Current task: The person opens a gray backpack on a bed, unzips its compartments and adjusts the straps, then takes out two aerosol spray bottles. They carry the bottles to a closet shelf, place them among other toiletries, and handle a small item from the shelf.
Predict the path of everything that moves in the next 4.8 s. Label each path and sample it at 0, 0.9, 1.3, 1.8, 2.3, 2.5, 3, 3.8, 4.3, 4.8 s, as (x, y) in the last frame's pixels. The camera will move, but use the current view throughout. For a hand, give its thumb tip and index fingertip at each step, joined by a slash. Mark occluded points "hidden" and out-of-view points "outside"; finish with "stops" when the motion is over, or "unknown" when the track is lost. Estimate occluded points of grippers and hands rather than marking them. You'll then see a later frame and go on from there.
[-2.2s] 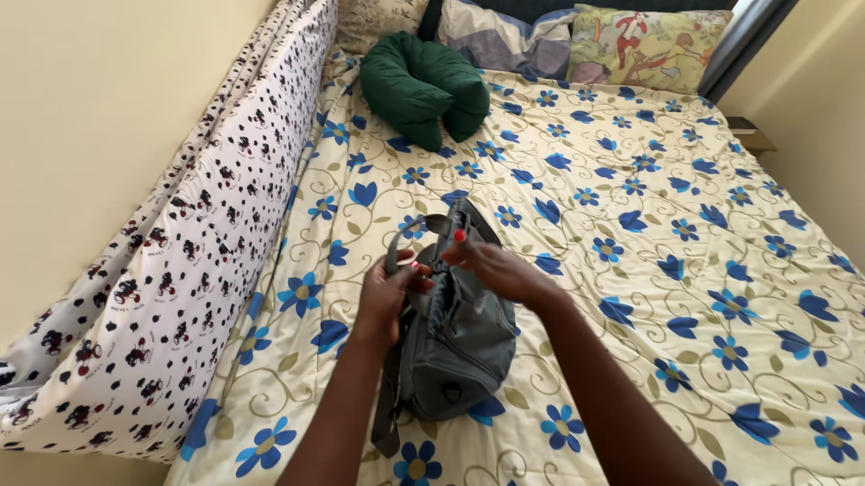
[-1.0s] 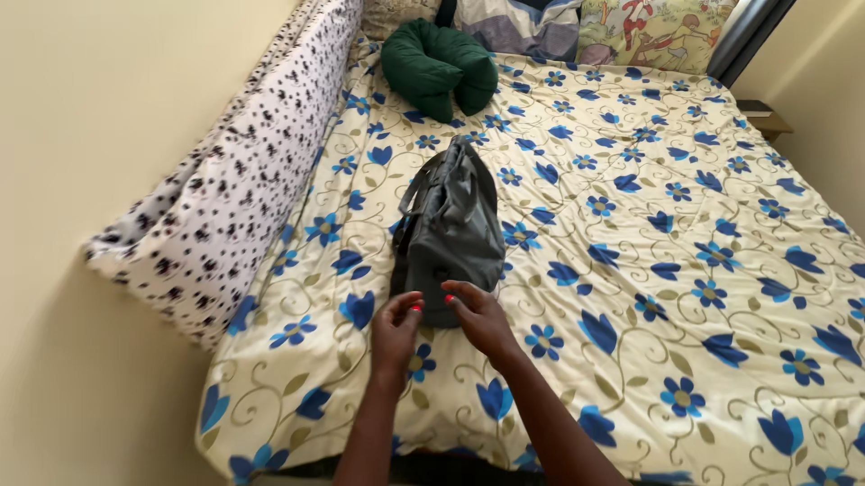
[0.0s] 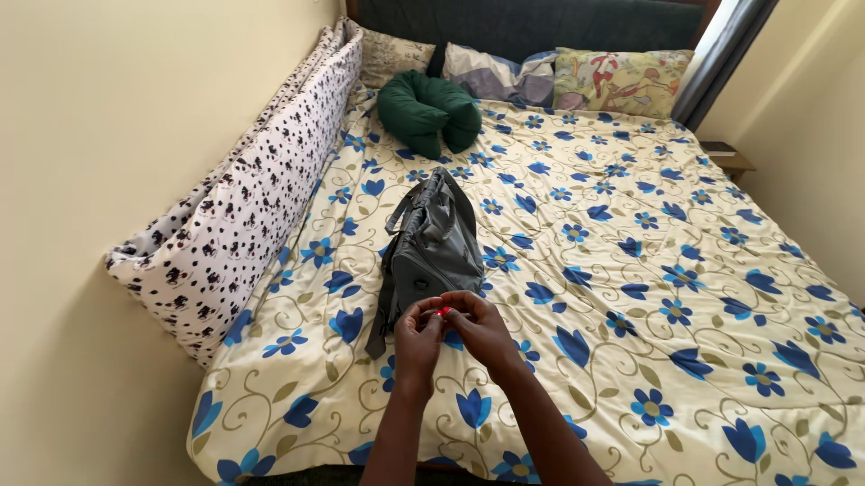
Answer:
left hand: (439, 311)/(444, 301) (453, 319)/(455, 311) (453, 319)/(453, 311) (412, 252)/(414, 247) (417, 234)/(416, 241) (421, 238)/(416, 243) (427, 234)/(421, 236) (423, 235)/(419, 238) (414, 238)/(411, 240) (436, 244)/(421, 228)
right hand: (447, 311)/(442, 301) (465, 313)/(457, 311) (464, 312)/(455, 309) (439, 266)/(430, 265) (419, 255)/(423, 267) (421, 257)/(424, 267) (443, 289)/(443, 296) (462, 326)/(463, 332) (458, 336)/(456, 338) (461, 354)/(460, 350)

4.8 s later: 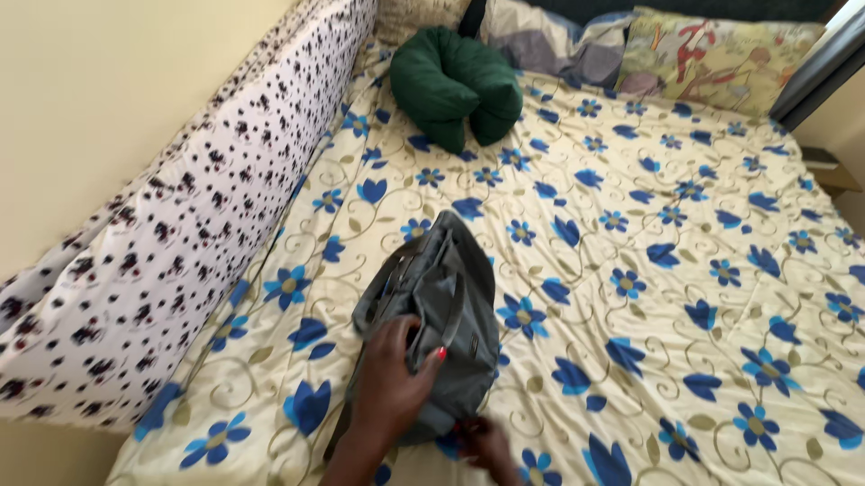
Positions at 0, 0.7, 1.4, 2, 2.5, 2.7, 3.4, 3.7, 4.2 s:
gray backpack: (432, 327) (426, 337) (428, 341) (430, 342) (427, 345) (427, 343) (436, 340) stops
left hand: (435, 353)/(415, 324) (409, 331)/(418, 322) (418, 285)/(413, 295) (412, 295)/(422, 285) (417, 299)/(421, 286) (432, 300)/(403, 293) (468, 285)/(447, 278) (445, 275)/(444, 267) (440, 279)/(439, 270)
right hand: (460, 431)/(460, 424) (421, 298)/(418, 271) (428, 301)/(420, 279) (427, 281)/(430, 267) (426, 302)/(433, 283) (446, 302)/(452, 286) (485, 255)/(483, 263) (473, 243)/(473, 257) (460, 245)/(463, 255)

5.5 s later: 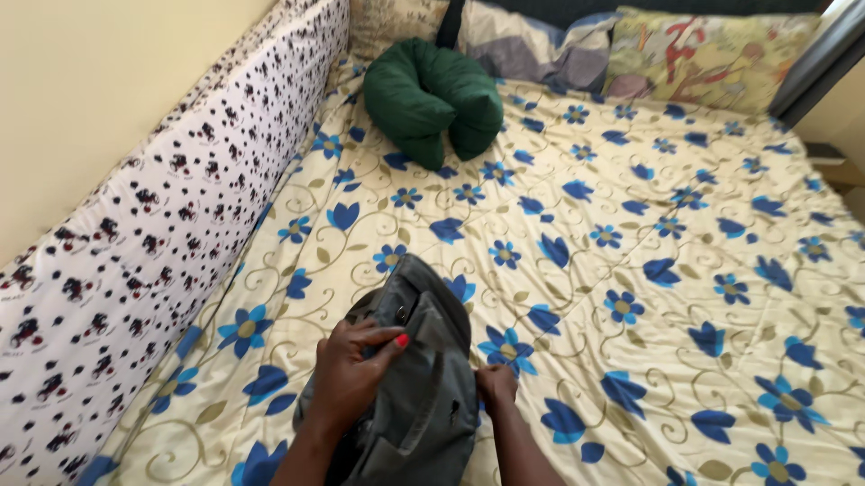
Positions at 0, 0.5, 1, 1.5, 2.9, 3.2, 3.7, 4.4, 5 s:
gray backpack: (403, 378) (373, 383) (376, 402) (359, 395) (386, 394) (383, 397) (388, 383) (398, 371) (399, 374)
left hand: (404, 341)/(398, 325) (521, 385)/(517, 366) (644, 448)/(640, 447) outside/(622, 454) (314, 472)/(313, 407) outside/(316, 417) outside/(280, 402) outside outside/(326, 484)
right hand: (476, 372)/(480, 377) (497, 379)/(484, 372) (655, 424)/(616, 442) (630, 460)/(623, 460) outside/(393, 467) outside/(415, 469) outside outside outside

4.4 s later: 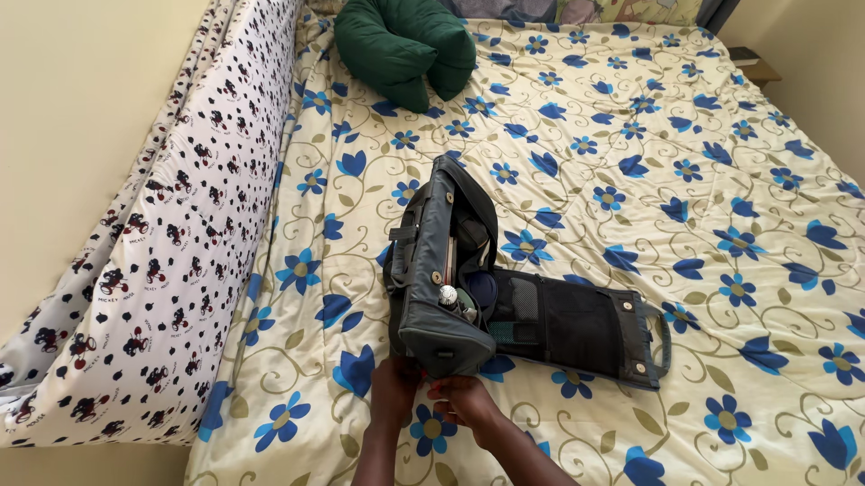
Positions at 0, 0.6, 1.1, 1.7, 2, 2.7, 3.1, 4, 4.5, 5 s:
left hand: (419, 372)/(418, 365) (416, 379)/(411, 361) (427, 401)/(424, 389) (431, 354)/(405, 331) (450, 362)/(430, 295) (430, 321)/(436, 309) (443, 333)/(442, 316) (452, 333)/(469, 313) (440, 337)/(455, 324) (438, 331)/(456, 317)
right hand: (440, 388)/(433, 386) (431, 393)/(425, 387) (437, 393)/(427, 389) (459, 391)/(461, 386) (490, 353)/(493, 351) (426, 384)/(449, 349) (435, 372)/(453, 347) (434, 374)/(454, 344) (431, 357)/(451, 342) (432, 362)/(460, 339)

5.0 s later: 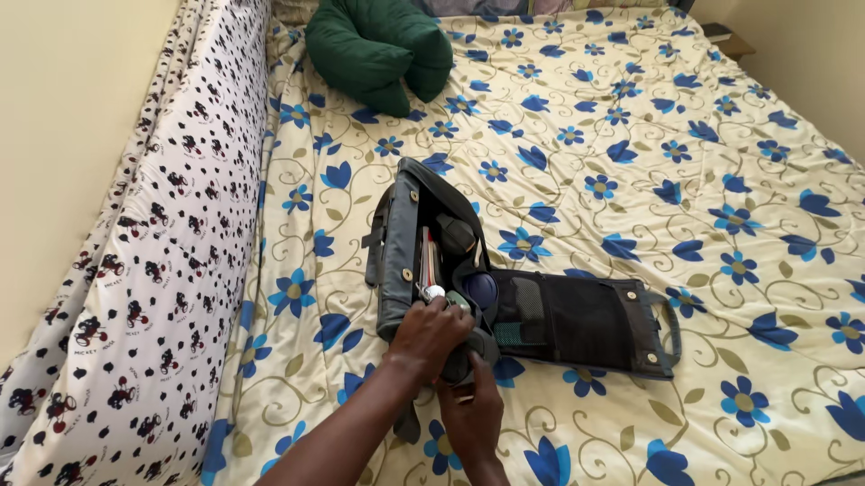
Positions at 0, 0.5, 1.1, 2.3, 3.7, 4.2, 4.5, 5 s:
black and green Axe spray can: (466, 362) (498, 344) (441, 344) (408, 331) outside hidden hidden hidden
Nivea roll-on deodorant: hidden hidden hidden (456, 374) outside hidden hidden hidden
left hand: (442, 344)/(459, 328) (452, 360)/(487, 308) (462, 370)/(444, 322) (435, 356)/(414, 310) outside unknown
right hand: (439, 377)/(465, 349) (486, 355)/(508, 319) (455, 383)/(455, 376) (438, 383)/(452, 362) outside unknown

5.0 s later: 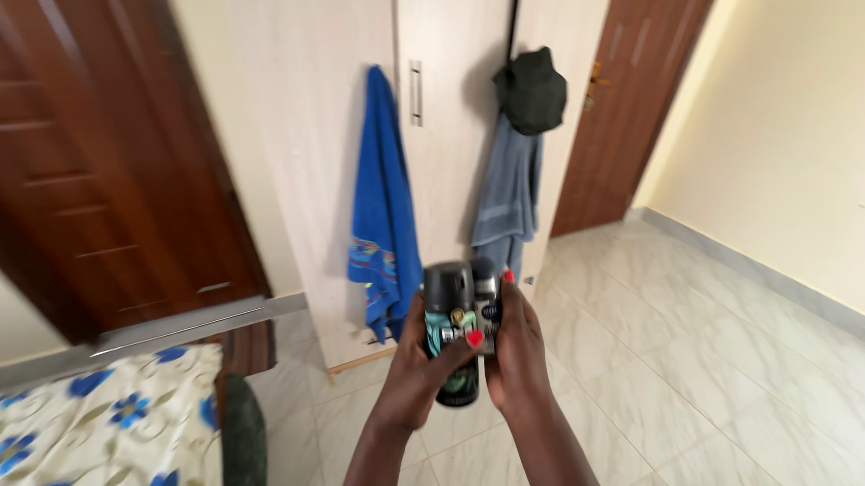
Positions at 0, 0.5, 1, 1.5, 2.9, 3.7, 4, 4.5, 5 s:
black and green Axe spray can: (451, 332) (489, 222) (497, 163) (491, 109) (531, 89) (576, 96) (575, 87) (556, 79) (532, 75)
Nivea roll-on deodorant: (485, 308) (516, 215) (518, 158) (510, 103) (547, 83) (593, 90) (592, 82) (572, 75) (541, 72)
light wood closet door: (543, 128) (543, 128) (543, 128) (543, 128) (588, 78) (654, 100) stops
left hand: (475, 338)/(452, 287) (516, 226)/(501, 203) (518, 165)/(504, 151) (508, 110)/(497, 99) (548, 91)/(535, 79) (594, 98)/(581, 86) (593, 88)/(580, 78) (572, 81)/(560, 70) (546, 75)/(537, 66)
right hand: (511, 286)/(482, 282) (537, 203)/(516, 203) (536, 147)/(518, 146) (537, 53)/(532, 48) (597, 61)/(598, 72) (692, 67)/(685, 71) (707, 61)/(704, 58) (580, 84)/(572, 70) (543, 74)/(536, 68)

